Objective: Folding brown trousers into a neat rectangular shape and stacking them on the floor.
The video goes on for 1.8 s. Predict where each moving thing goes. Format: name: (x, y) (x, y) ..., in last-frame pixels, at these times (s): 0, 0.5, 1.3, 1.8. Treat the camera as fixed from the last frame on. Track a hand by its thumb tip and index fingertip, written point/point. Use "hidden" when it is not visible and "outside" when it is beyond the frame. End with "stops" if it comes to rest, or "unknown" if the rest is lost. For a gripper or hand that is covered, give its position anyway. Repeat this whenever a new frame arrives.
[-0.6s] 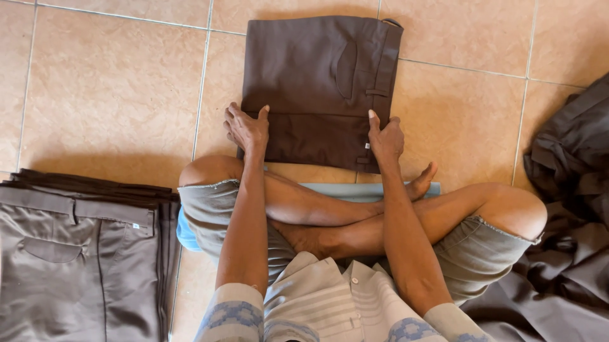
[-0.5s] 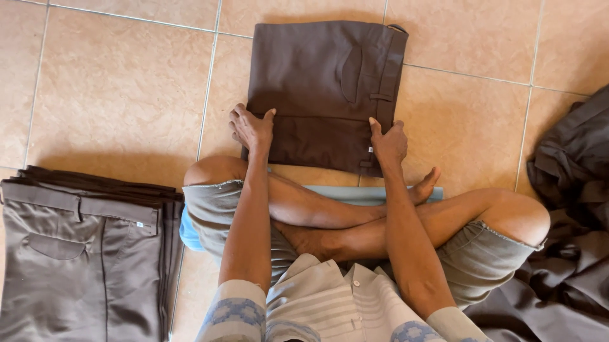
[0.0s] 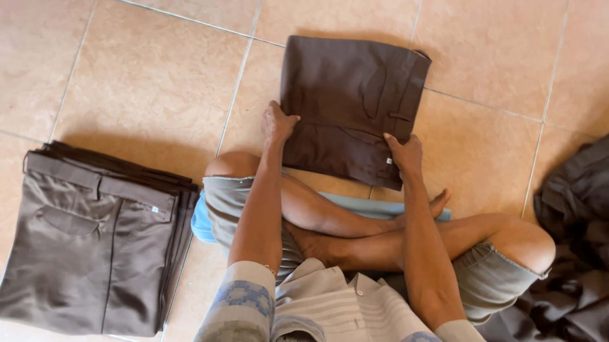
folded brown trousers: (352, 110) (307, 118) (80, 267) (82, 251)
left hand: (297, 120)/(280, 111) (244, 127)/(236, 116) (70, 334)/outside (105, 299)/(71, 335)
right hand: (384, 135)/(400, 141) (363, 116)/(367, 102) (112, 205)/(114, 189) (129, 210)/(121, 186)

